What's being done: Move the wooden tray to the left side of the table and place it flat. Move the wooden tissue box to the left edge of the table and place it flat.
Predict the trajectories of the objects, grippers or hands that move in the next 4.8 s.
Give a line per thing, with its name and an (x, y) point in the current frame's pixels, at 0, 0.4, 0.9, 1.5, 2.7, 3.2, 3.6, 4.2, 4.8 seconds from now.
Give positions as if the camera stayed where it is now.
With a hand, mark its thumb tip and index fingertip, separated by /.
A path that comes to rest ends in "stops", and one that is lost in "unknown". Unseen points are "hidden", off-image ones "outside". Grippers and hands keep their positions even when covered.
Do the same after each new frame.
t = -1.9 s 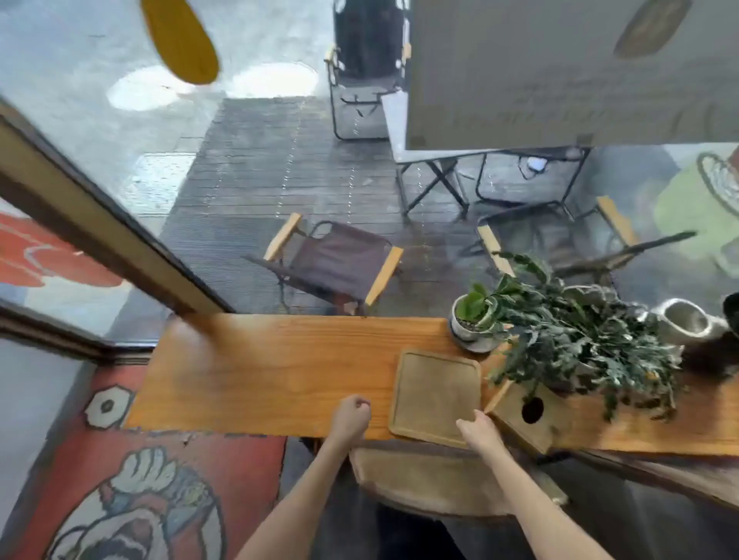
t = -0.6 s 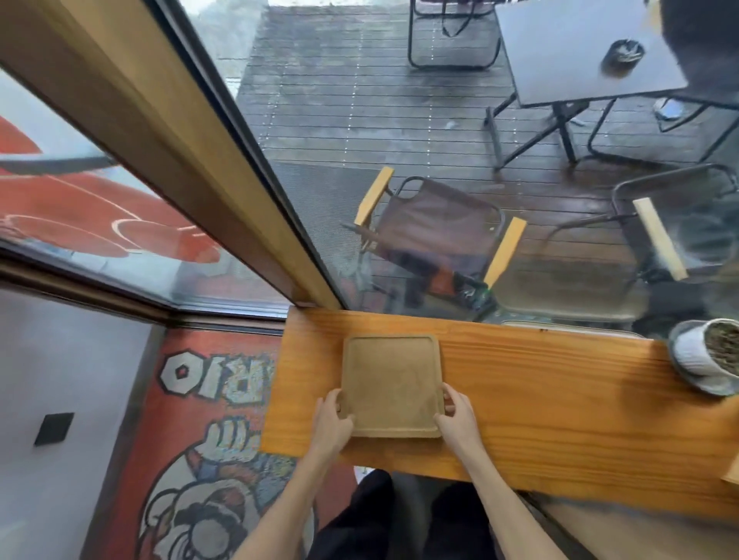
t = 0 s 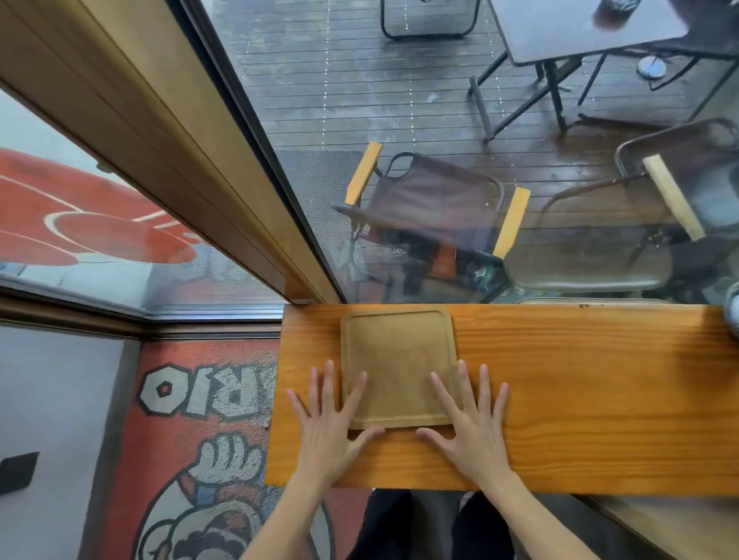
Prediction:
left hand: (383, 428)/(360, 375) (383, 432)/(363, 385) (381, 427)/(365, 384) (380, 424)/(368, 387) (382, 425)/(368, 384) (381, 423)/(368, 383) (382, 427)/(370, 384) (369, 413)/(375, 405) outside
right hand: (417, 434)/(435, 377) (418, 429)/(436, 380) (421, 425)/(442, 378) (421, 424)/(441, 378) (420, 423)/(440, 380) (421, 423)/(440, 378) (421, 428)/(440, 381) (504, 399)/(496, 400) outside

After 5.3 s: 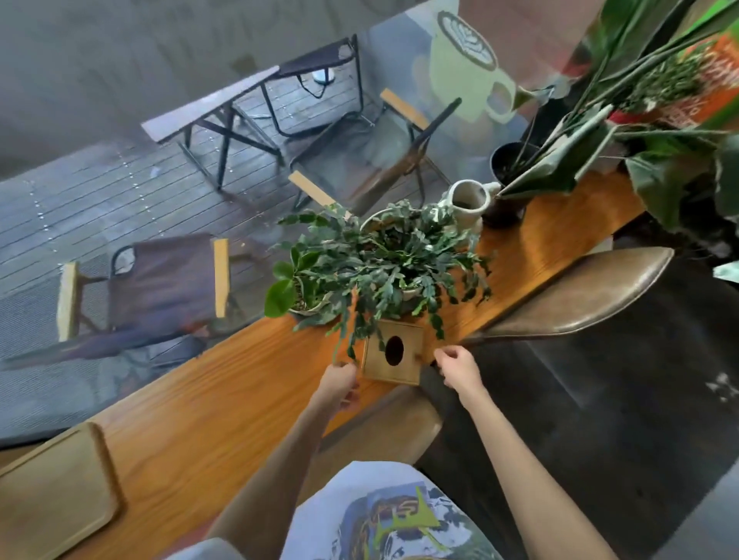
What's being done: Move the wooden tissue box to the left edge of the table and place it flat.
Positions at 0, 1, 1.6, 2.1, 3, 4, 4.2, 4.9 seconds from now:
wooden tissue box: (394, 352) (259, 410) outside outside outside outside outside outside
left hand: (354, 364)/(356, 372) (237, 429)/(229, 432) outside outside outside outside outside outside
right hand: (436, 351)/(437, 356) (266, 409)/(287, 375) outside outside outside outside outside outside

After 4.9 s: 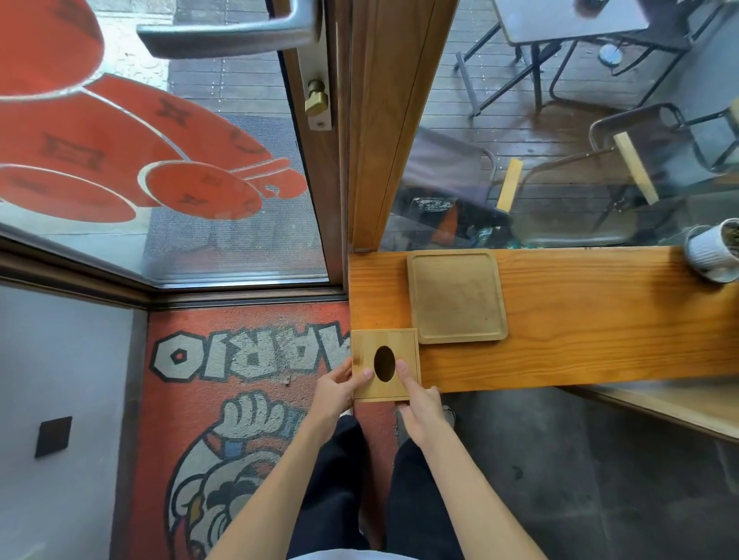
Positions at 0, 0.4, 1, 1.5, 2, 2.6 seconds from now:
left hand: (374, 376)/(361, 362) (373, 378)/(358, 363) (378, 372)/(366, 353) (384, 364)/(349, 337) (372, 390)/(365, 343) (360, 399)/(368, 357)
right hand: (393, 365)/(422, 377) (391, 362)/(419, 373) (393, 363)/(413, 369) (398, 365)/(437, 349) (399, 373)/(433, 347) (395, 390)/(403, 355)

